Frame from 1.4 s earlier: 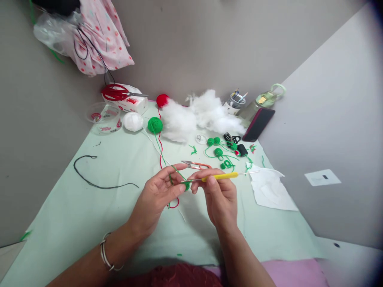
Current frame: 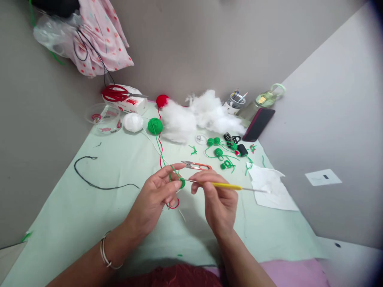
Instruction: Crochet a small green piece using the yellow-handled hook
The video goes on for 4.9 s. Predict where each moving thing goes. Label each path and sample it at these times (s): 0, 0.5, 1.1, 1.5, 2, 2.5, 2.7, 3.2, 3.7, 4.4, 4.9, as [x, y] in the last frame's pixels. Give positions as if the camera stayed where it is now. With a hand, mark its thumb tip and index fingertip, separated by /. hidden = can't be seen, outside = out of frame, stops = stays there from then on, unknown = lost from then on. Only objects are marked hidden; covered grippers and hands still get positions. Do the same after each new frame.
yellow-handled crochet hook: [225, 186] [229, 189] [223, 182] [226, 182] [226, 205] [225, 184] [218, 189] [221, 184] [221, 176] [224, 201] [223, 183]
right hand: [205, 182]/[195, 182] [205, 182]/[196, 179] [205, 179]/[195, 179] [211, 180]/[198, 180] [200, 192]/[188, 188] [207, 181]/[194, 181] [194, 185]/[185, 180] [204, 181]/[195, 181] [211, 177]/[199, 180] [200, 191]/[187, 189] [205, 180]/[195, 180]

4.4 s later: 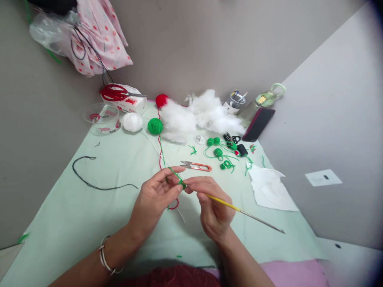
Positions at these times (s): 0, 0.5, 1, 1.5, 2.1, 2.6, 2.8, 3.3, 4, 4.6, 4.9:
yellow-handled crochet hook: [224, 203] [223, 184] [218, 187] [227, 189] [221, 180] [224, 207] [211, 226] [217, 186] [214, 171] [228, 185] [226, 188]
left hand: [183, 183]/[183, 171] [182, 179]/[183, 165] [185, 185]/[188, 173] [184, 179]/[187, 169] [183, 181]/[183, 168] [181, 182]/[181, 169] [182, 181]/[180, 169] [185, 184]/[185, 169] [187, 188]/[193, 172] [185, 178]/[186, 168] [184, 177]/[187, 168]
right hand: [200, 191]/[186, 190] [205, 181]/[195, 181] [200, 181]/[189, 182] [203, 182]/[195, 179] [207, 179]/[197, 179] [200, 194]/[187, 190] [190, 196]/[178, 189] [200, 181]/[190, 181] [207, 171]/[198, 178] [202, 181]/[192, 179] [202, 182]/[194, 177]

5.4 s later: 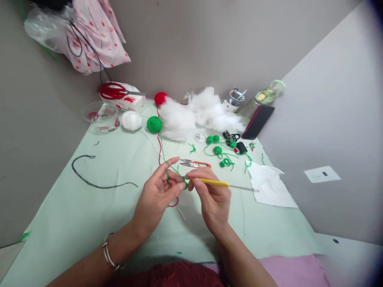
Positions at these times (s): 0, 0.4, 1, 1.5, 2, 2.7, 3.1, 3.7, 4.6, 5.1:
yellow-handled crochet hook: [215, 183] [211, 190] [188, 190] [169, 189] [167, 197] [171, 200] [167, 195] [170, 197] [167, 194] [167, 193]
small green crochet piece: [185, 184] [183, 184] [177, 177] [179, 176] [183, 180] [184, 184] [177, 178] [181, 177] stops
left hand: [186, 181]/[178, 160] [186, 176]/[185, 173] [181, 170]/[176, 169] [181, 167]/[179, 174] [187, 175]/[183, 177] [190, 182]/[182, 185] [185, 185]/[178, 185] [189, 178]/[185, 182] [184, 172]/[175, 171] [180, 175]/[174, 177]
right hand: [193, 180]/[185, 177] [190, 182]/[181, 177] [172, 184]/[181, 187] [187, 177]/[181, 180] [185, 172]/[189, 181] [191, 171]/[195, 181] [191, 169]/[197, 181] [196, 163]/[197, 175] [180, 177]/[179, 175] [187, 173]/[187, 179]

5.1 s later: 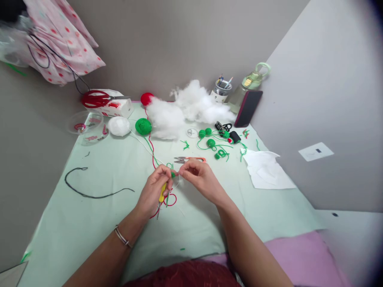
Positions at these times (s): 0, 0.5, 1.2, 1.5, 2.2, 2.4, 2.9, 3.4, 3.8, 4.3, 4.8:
yellow-handled crochet hook: [162, 194] [158, 192] [163, 182] [164, 184] [162, 192] [162, 191] [161, 191] [161, 191] [159, 190] [156, 184] [152, 186]
small green crochet piece: [173, 175] [169, 175] [174, 174] [176, 175] [173, 172] [173, 172] [173, 172] [173, 173] [172, 173] [166, 169] [161, 165]
orange thread snips: [190, 159] [190, 159] [190, 159] [190, 159] [190, 159] [190, 159] [190, 159] [190, 159] [190, 159] [189, 160] [180, 164]
left hand: [173, 174]/[168, 177] [174, 172]/[171, 175] [178, 172]/[171, 174] [179, 174]/[173, 174] [177, 172]/[171, 174] [176, 171]/[172, 174] [174, 170]/[169, 174] [175, 171]/[173, 173] [174, 172]/[167, 173] [167, 166]/[160, 168] [163, 166]/[158, 164]
right hand: [179, 171]/[180, 177] [174, 179]/[170, 185] [178, 171]/[171, 174] [177, 171]/[176, 175] [177, 172]/[173, 175] [176, 172]/[173, 174] [177, 170]/[175, 175] [176, 171]/[175, 176] [179, 170]/[177, 174] [193, 163]/[186, 157] [181, 165]/[176, 163]

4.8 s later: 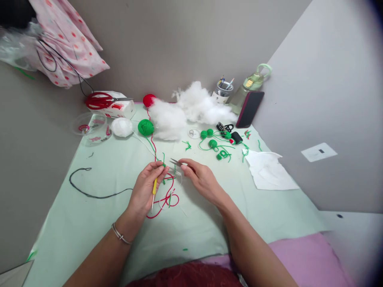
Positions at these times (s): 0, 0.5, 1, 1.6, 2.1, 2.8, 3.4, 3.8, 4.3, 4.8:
yellow-handled crochet hook: [155, 186] [158, 190] [158, 186] [184, 178] [196, 172] [197, 169] [198, 167] [202, 166] [194, 171] [188, 176]
small green crochet piece: [164, 166] [166, 169] [167, 168] [172, 171] [177, 173] [182, 173] [187, 174] [187, 170] [179, 173] [174, 174]
left hand: [165, 167]/[160, 165] [173, 170]/[165, 167] [167, 165]/[165, 166] [170, 169]/[177, 166] [175, 173]/[179, 167] [131, 155]/[134, 148] [151, 167]/[161, 184] [181, 179]/[187, 183] [181, 174]/[175, 159] [177, 171]/[168, 154]
right hand: [184, 165]/[178, 163] [180, 167]/[177, 173] [185, 166]/[178, 166] [178, 176]/[168, 170] [184, 171]/[180, 170] unknown

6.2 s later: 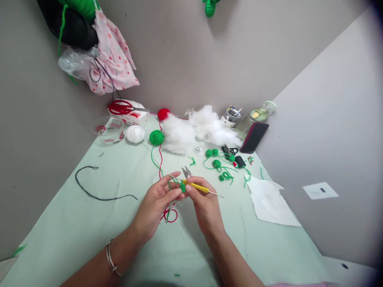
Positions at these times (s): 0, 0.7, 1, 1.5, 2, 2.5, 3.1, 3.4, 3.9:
yellow-handled crochet hook: [199, 187] [197, 186] [199, 191] [200, 195] [204, 191] [207, 187] [210, 182] [210, 184] [210, 189]
small green crochet piece: [183, 187] [182, 186] [182, 185] [182, 190] [184, 192] [186, 197] [185, 192] stops
left hand: [185, 186]/[180, 173] [183, 187]/[180, 175] [183, 185]/[180, 175] [186, 188]/[180, 174] [185, 189]/[181, 173] [188, 193]/[176, 166] stops
right hand: [185, 186]/[186, 183] [186, 185]/[187, 182] [183, 187]/[185, 185] [185, 188]/[185, 187] [192, 185]/[190, 182] [195, 186]/[191, 189] [203, 179]/[195, 181] [200, 181]/[193, 183] [195, 187]/[190, 185]

